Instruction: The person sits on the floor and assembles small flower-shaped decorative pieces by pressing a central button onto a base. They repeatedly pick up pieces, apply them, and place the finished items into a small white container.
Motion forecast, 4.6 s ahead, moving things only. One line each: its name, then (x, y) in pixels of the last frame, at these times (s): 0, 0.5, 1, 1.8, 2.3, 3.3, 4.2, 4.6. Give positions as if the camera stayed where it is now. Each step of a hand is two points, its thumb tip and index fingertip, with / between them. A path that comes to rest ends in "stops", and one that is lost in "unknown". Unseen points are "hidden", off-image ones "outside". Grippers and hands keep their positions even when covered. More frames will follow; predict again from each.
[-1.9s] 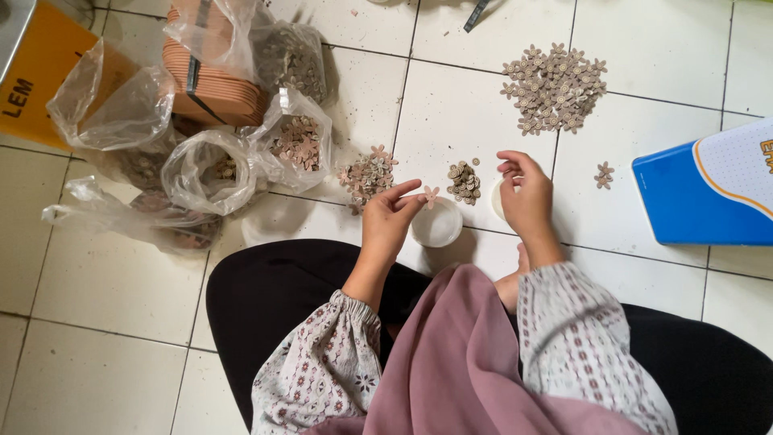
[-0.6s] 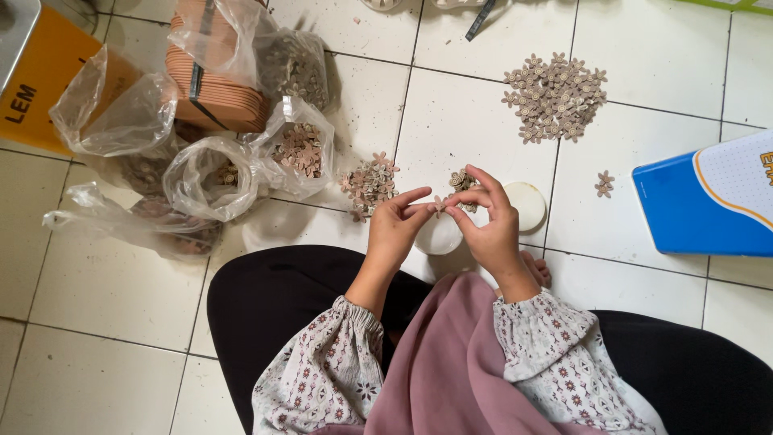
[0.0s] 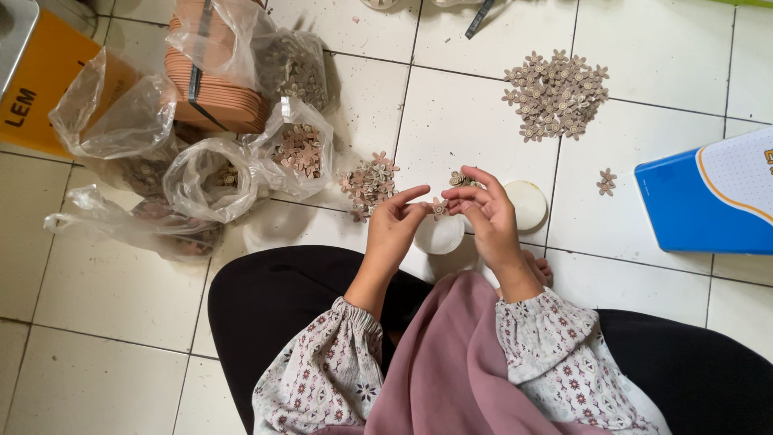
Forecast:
small pink flower cutout: (438, 207) (432, 208) (431, 206) (428, 206) (431, 210) (446, 145) stops
tiny round brown button: (438, 207) (434, 207) (432, 206) (431, 208) (431, 210) (446, 145) stops
left hand: (427, 206)/(429, 188) (429, 209)/(420, 188) (430, 210)/(419, 188) (426, 208)/(414, 187) (410, 196)/(413, 184) (382, 151)/(377, 153) (414, 212)/(416, 196) (418, 214)/(416, 193)
right hand: (463, 201)/(463, 169) (460, 204)/(455, 175) (461, 206)/(454, 176) (460, 207)/(452, 177) (448, 200)/(451, 177) (476, 218)/(472, 191) (456, 248)/(436, 211) (453, 246)/(433, 210)

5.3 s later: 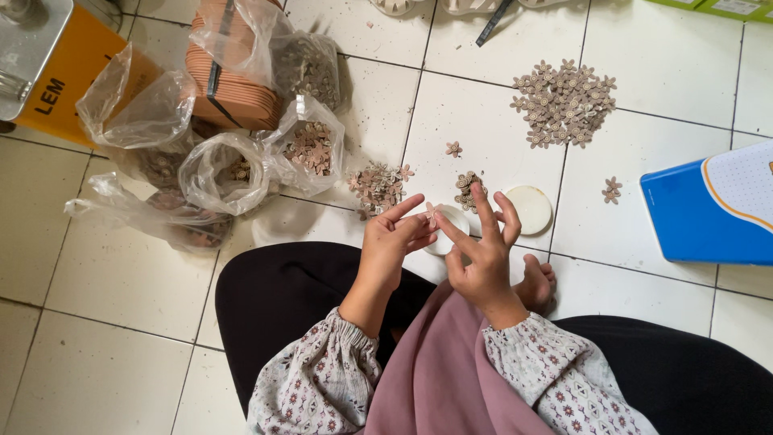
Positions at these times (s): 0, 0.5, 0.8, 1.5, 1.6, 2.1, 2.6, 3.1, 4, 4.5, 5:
tiny round brown button: hidden hidden hidden hidden hidden hidden hidden (493, 197) (451, 208) (444, 211) (439, 209)
left hand: (417, 214)/(421, 196) (427, 215)/(424, 195) (429, 216)/(423, 194) (430, 219)/(425, 196) (429, 219)/(425, 197) (425, 211)/(420, 192) (430, 211)/(425, 192) (434, 211)/(429, 189) (434, 213)/(427, 191) (436, 212)/(427, 190) (419, 205)/(421, 184)
right hand: (462, 242)/(436, 219) (468, 242)/(453, 216) (466, 241)/(438, 217) (466, 237)/(436, 218) (466, 242)/(440, 221) (506, 206)/(505, 185) (483, 206)/(487, 173) (502, 196)/(520, 160) (461, 213)/(474, 186) (455, 218)/(455, 196) (484, 218)/(489, 185)

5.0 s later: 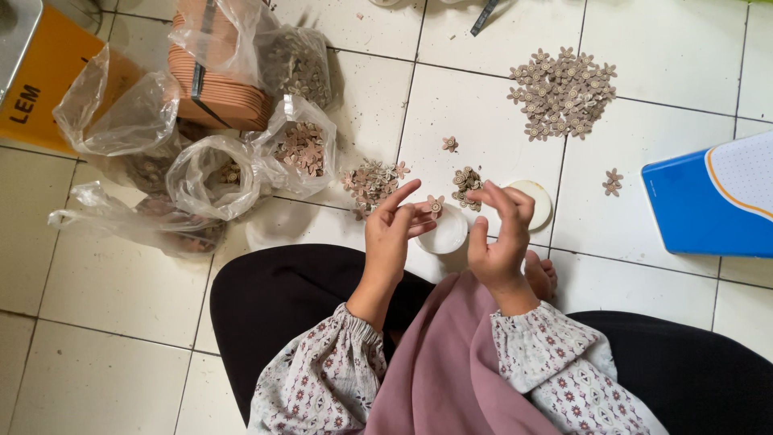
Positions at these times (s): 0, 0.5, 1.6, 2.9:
small pink flower cutout: (435, 205) (433, 208) (436, 158) (436, 158)
tiny round brown button: (436, 207) hidden (436, 158) (436, 158)
left hand: (416, 204)/(417, 181) (432, 210)/(415, 180) (391, 185)/(378, 166) (385, 179)/(387, 171)
right hand: (482, 216)/(487, 182) (485, 217)/(489, 181) (460, 151)/(478, 131) (473, 244)/(439, 222)

